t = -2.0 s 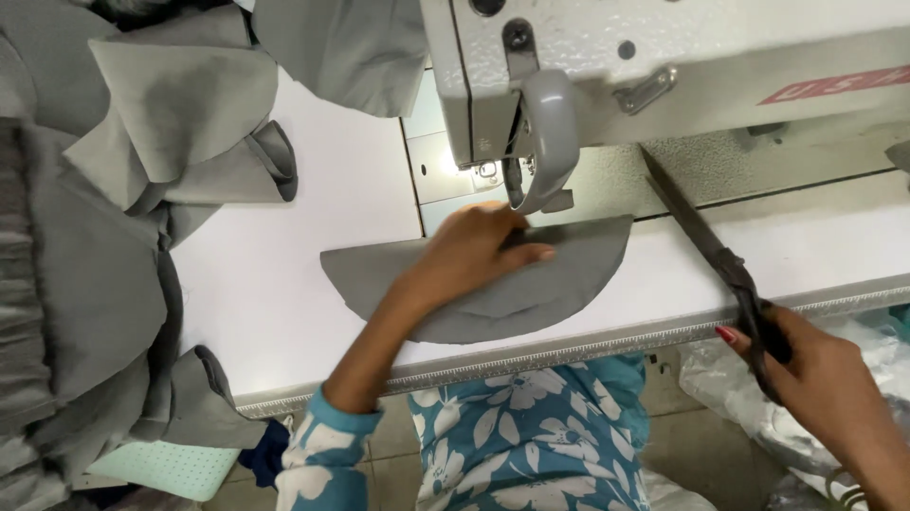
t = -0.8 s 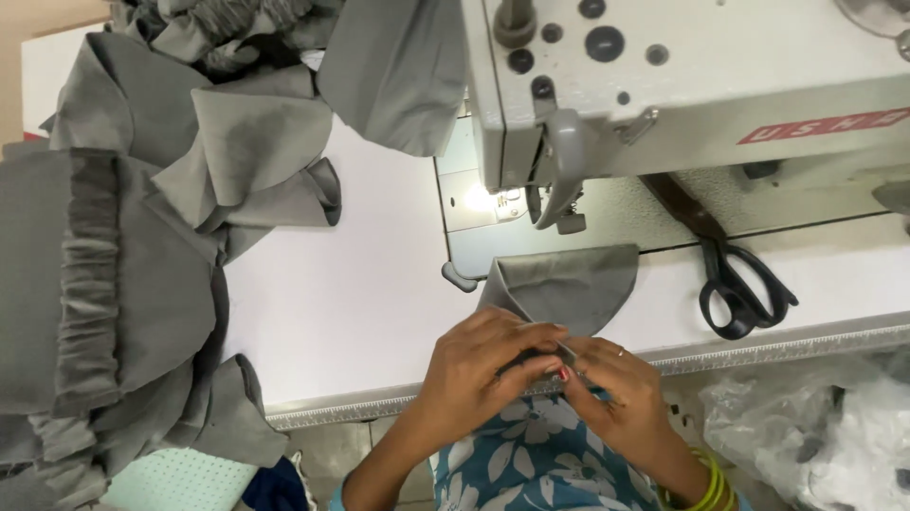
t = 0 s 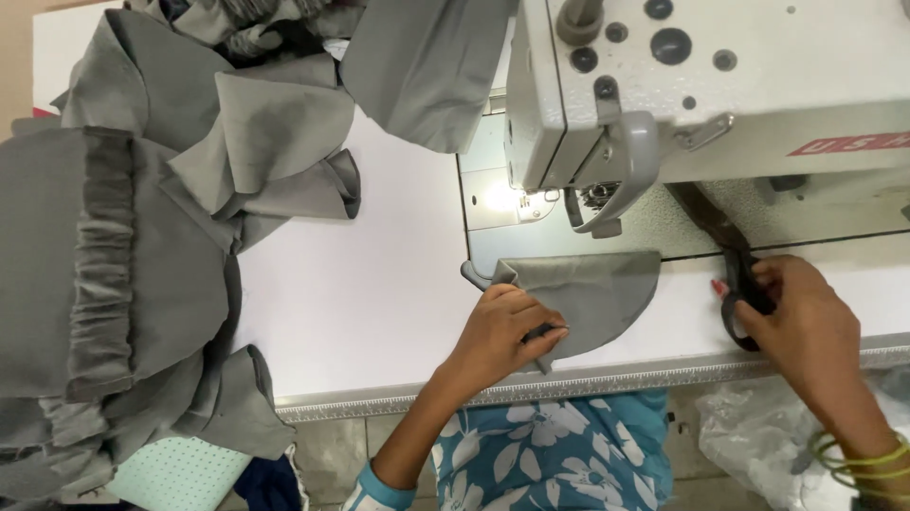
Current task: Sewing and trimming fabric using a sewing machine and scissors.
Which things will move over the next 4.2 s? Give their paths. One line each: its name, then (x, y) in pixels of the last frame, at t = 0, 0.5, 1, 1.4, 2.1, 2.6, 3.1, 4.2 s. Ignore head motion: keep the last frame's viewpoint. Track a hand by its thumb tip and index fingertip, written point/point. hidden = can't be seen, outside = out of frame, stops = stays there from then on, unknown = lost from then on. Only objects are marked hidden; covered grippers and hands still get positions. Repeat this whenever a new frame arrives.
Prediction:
large black scissors: (735, 248) (760, 322) (657, 388) (657, 387) (716, 362) (750, 308) (749, 245) (748, 240)
gray oval fabric piece: (576, 302) (578, 301) (588, 299) (590, 302) (496, 308) (233, 236) stops
gray oval fabric piece: (422, 68) (422, 68) (422, 68) (422, 68) (422, 68) (422, 68) outside (481, 58)
left hand: (563, 337)/(558, 326) (561, 336)/(556, 324) (548, 333)/(549, 321) (547, 332)/(546, 320) (418, 267)/(419, 259) (449, 173)/(444, 151) outside (433, 74)/(426, 64)
right hand: (741, 307)/(766, 271) (795, 371)/(784, 390) (682, 465)/(695, 423) (673, 460)/(697, 418) (718, 429)/(741, 426) (770, 373)/(795, 362) (760, 306)/(785, 268) (597, 335)/(595, 320)

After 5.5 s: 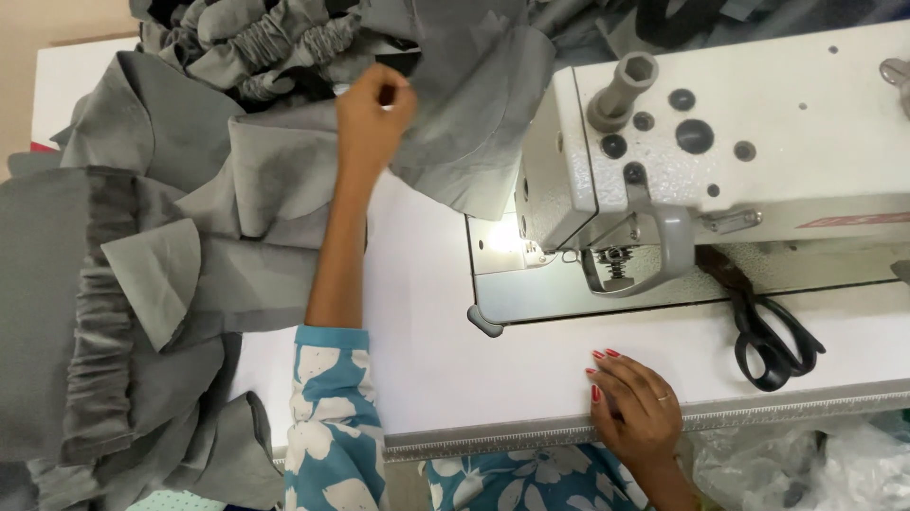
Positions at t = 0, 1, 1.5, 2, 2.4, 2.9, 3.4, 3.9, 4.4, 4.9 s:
gray oval fabric piece: (469, 128) (403, 312) (514, 354) (516, 354) (533, 390) (510, 388) (509, 381) (506, 381) (520, 369) (527, 356)
left hand: (407, 92)/(407, 92) (531, 357)/(519, 342) (587, 395)/(572, 340) (446, 294)/(421, 252) (426, 383)/(420, 357) (383, 364)/(389, 352) (378, 393)/(388, 371) (390, 399)/(400, 390) (425, 404)/(432, 394) (436, 412)/(444, 403)
right hand: (598, 386)/(595, 371) (602, 402)/(604, 379) (595, 458)/(612, 392) (580, 373)/(602, 316) (596, 316)/(604, 295) (638, 330)/(645, 326) (628, 375)/(634, 372) (609, 414)/(596, 401) (628, 376)/(619, 362) (630, 354)/(616, 341)

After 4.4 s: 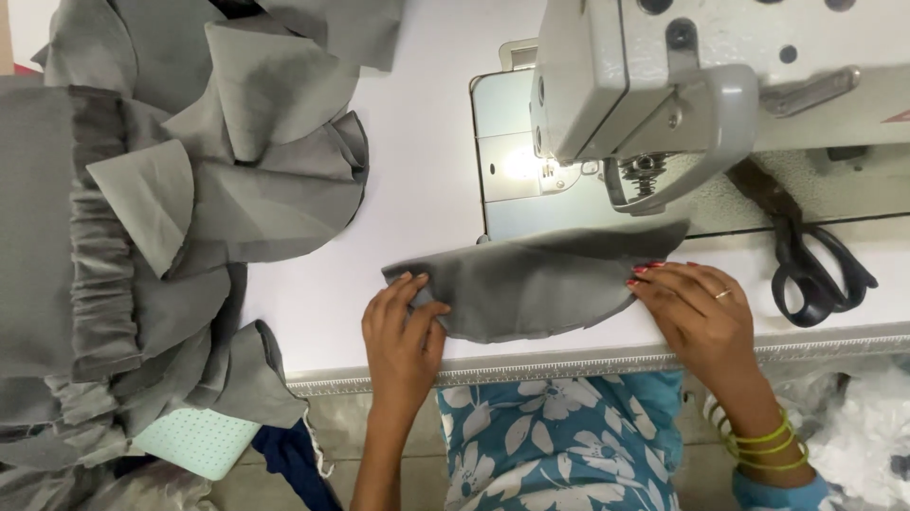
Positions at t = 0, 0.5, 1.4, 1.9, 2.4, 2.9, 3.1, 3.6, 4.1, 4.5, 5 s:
gray oval fabric piece: (533, 287) (542, 273) (535, 276) (535, 276) (532, 276) (522, 276) (523, 275) (525, 277) (521, 274) stops
left hand: (434, 321)/(441, 311) (444, 328)/(453, 319) (459, 326)/(464, 300) (545, 291)/(507, 233) (470, 301)/(420, 255) (428, 292)/(423, 274) (455, 269)/(447, 244) (489, 311)/(444, 256) (454, 307)/(407, 260) (453, 307)/(405, 260) (393, 261)/(386, 253)
right hand: (648, 296)/(640, 281) (653, 273)/(639, 258) (635, 307)/(629, 277) (629, 309)/(622, 278) (580, 309)/(599, 234) (572, 289)/(593, 209) (572, 288)/(591, 207) (571, 290)/(588, 210) (500, 320)/(506, 228) (535, 279)/(546, 193) (559, 252)/(583, 168)

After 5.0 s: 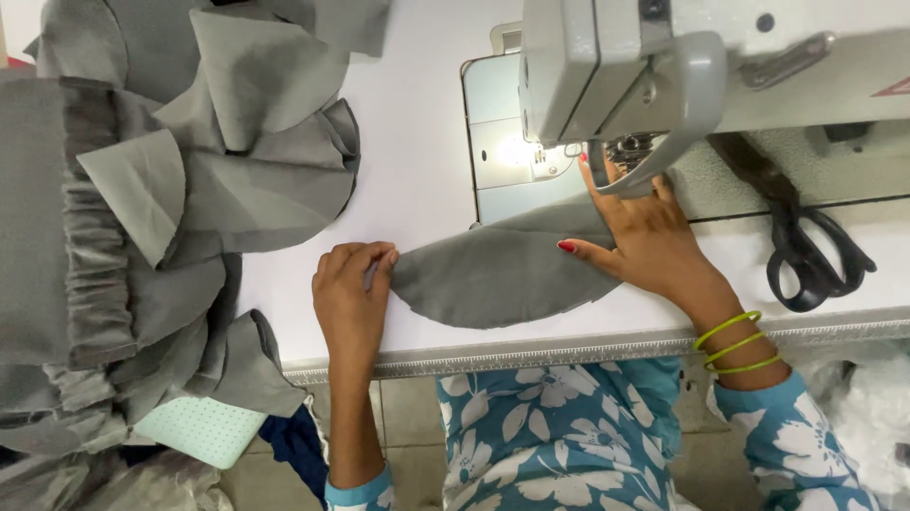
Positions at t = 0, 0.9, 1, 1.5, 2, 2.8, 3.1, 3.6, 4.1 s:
large black scissors: (782, 197) (782, 197) (782, 197) (782, 197) (782, 197) (782, 197) (782, 197) (772, 207) (729, 332)
gray oval fabric piece: (523, 265) (460, 275) stops
left hand: (394, 256)/(387, 248) (330, 228)/(321, 222) (371, 225)/(363, 214) (589, 228)/(578, 217) (582, 227)/(585, 223) (599, 247)/(598, 244) (600, 247)/(595, 244) (604, 253)/(604, 249) (604, 246)/(603, 243)
right hand: (563, 245)/(588, 159) (514, 362)/(522, 267) (515, 361)/(523, 266) (517, 356)/(527, 279) (582, 304)/(600, 268) (598, 293)/(600, 276) (768, 267)/(773, 245) (785, 272)/(813, 232) (761, 430)/(755, 399)

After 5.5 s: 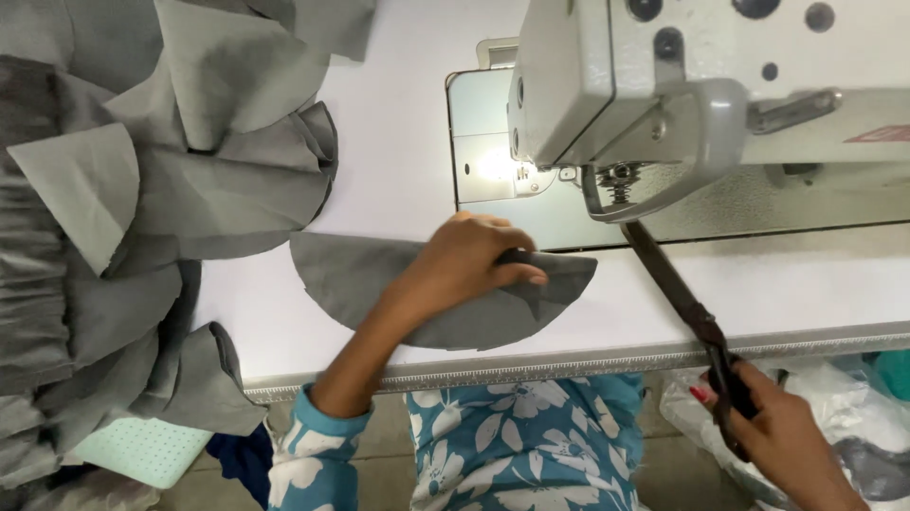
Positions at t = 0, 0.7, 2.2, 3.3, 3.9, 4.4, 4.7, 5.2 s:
large black scissors: (707, 331) (715, 210) hidden (650, 376) (650, 379) (643, 384) (639, 385) (711, 344)
gray oval fabric piece: (441, 290) (460, 288) (510, 277) (504, 292) (504, 293) (503, 295) (502, 295) (444, 296)
left hand: (542, 284)/(526, 258) (347, 299)/(343, 285) (544, 329)/(542, 318) (529, 322)/(530, 310) (529, 317)/(530, 303) (530, 318)/(530, 306) (528, 320)/(528, 308) (320, 276)/(321, 271)
right hand: (714, 406)/(717, 379) (716, 289)/(738, 259) unknown

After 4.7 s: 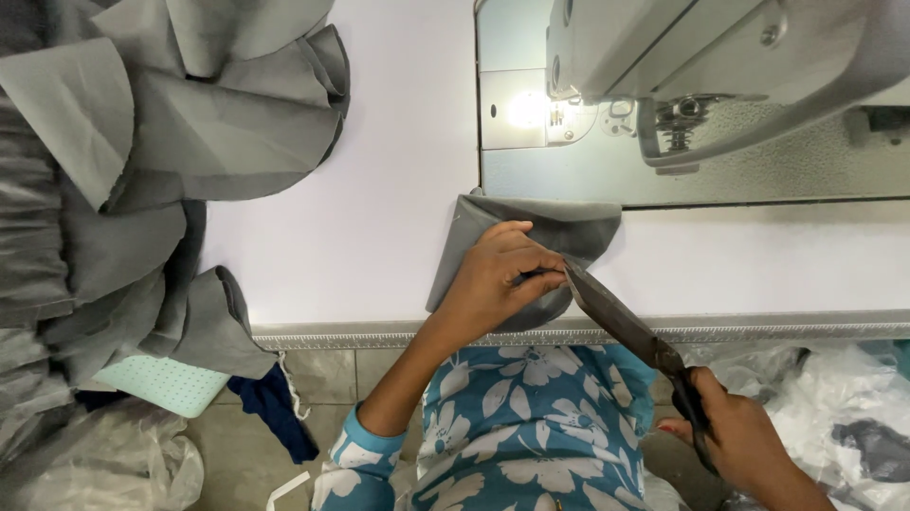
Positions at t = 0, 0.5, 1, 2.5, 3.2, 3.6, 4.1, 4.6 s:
large black scissors: (665, 358) (750, 320) (809, 211) (789, 184) stops
gray oval fabric piece: (528, 255) (468, 253) (461, 236) (395, 172) stops
left hand: (562, 281)/(563, 268) (340, 218)/(342, 212) (450, 305)/(459, 281) (400, 202)/(403, 109) outside unknown
right hand: (657, 418)/(688, 387) (735, 386)/(749, 382) (793, 278)/(836, 280) (617, 294)/(634, 263) (633, 299)/(637, 276) (631, 294)/(630, 278) (632, 288)/(628, 274) (635, 288)/(634, 272)

